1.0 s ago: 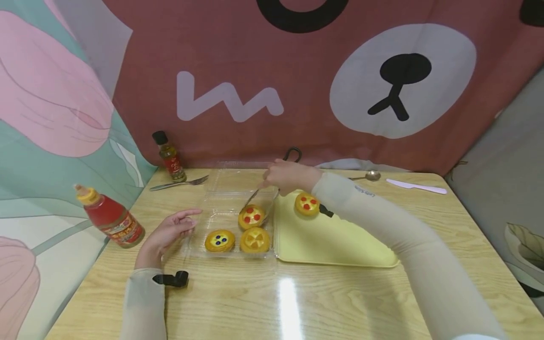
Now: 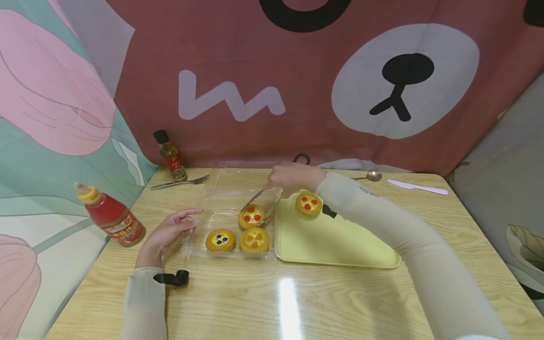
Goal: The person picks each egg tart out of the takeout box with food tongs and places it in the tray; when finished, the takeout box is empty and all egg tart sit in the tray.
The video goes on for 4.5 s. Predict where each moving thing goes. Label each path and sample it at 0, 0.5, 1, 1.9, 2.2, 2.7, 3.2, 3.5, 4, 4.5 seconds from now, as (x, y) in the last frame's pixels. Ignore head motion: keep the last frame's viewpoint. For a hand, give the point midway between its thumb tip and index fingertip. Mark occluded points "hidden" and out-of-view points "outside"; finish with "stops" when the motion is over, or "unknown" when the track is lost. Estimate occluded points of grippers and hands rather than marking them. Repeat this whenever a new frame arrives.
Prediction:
metal food tongs with black handle: (276, 187) (277, 187) (277, 187) (294, 176) (314, 176) (359, 182) (392, 191) (395, 201) (392, 204) (393, 206)
egg tart with red topping: (252, 218) (251, 217) (250, 216) (255, 201) (271, 196) (310, 193) (343, 198) (348, 205) stops
right hand: (276, 192) (277, 192) (275, 191) (287, 182) (307, 181) (349, 184) (385, 193) (390, 202) (388, 204) (389, 207)

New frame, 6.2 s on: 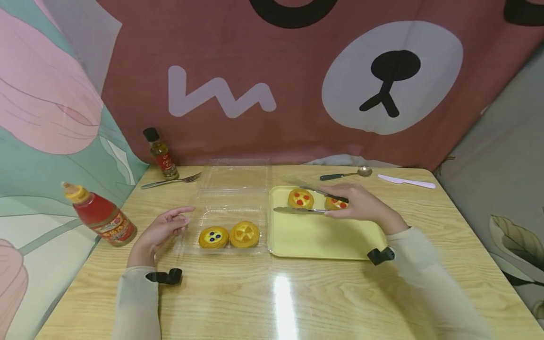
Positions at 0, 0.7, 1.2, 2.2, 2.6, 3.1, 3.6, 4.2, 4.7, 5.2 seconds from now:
metal food tongs with black handle: (332, 204) (288, 211) (267, 217) (252, 222) (250, 222) (252, 222) (267, 217) (302, 210) (336, 221) (353, 231)
egg tart with blueberries: (213, 238) (213, 238) (213, 238) (213, 238) (212, 237) (210, 235) (217, 224) (250, 207) (284, 215) (303, 223)
right hand: (325, 202) (279, 212) (259, 217) (247, 225) (245, 225) (245, 225) (260, 219) (294, 211) (329, 222) (348, 233)

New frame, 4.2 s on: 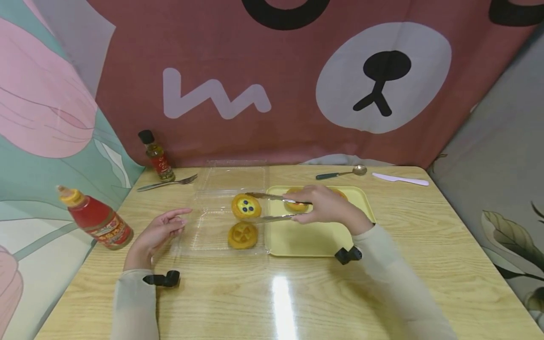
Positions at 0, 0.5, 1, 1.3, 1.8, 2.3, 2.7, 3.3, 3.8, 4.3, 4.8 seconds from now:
metal food tongs with black handle: (298, 209) (331, 219) (349, 229) (350, 233) (346, 236) (350, 235) (342, 228) (306, 220) (290, 218) (280, 222) (277, 225)
egg tart with blueberries: (246, 207) (280, 214) (299, 222) (303, 227) (301, 230) stops
right hand: (290, 210) (324, 221) (344, 231) (345, 235) (341, 237) (344, 235) (337, 227) (298, 220) (283, 221) (273, 224) (269, 228)

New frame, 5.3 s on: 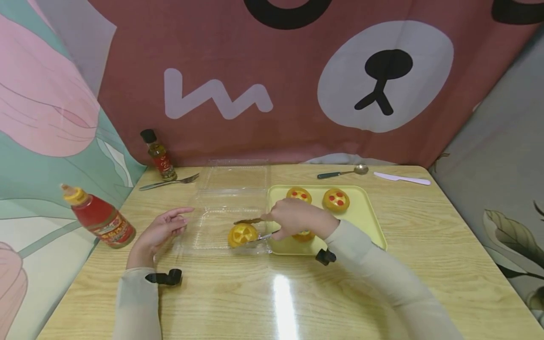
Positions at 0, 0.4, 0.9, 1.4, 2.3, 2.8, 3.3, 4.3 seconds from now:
metal food tongs with black handle: (277, 226) (279, 225) (285, 224) (300, 219) (375, 222) (389, 233) (386, 237) (401, 229)
egg tart with yellow topping: (243, 235) (241, 234) (241, 229) (256, 219) (333, 211) (349, 224) (346, 230) (345, 231)
right hand: (269, 230) (270, 229) (276, 226) (294, 221) (372, 223) (387, 233) (384, 239) (400, 228)

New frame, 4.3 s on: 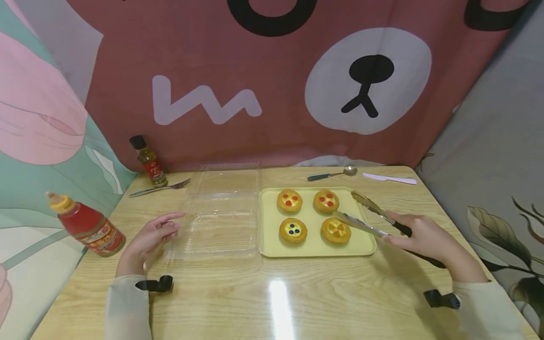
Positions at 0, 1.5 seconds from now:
right hand: (388, 226) (390, 206)

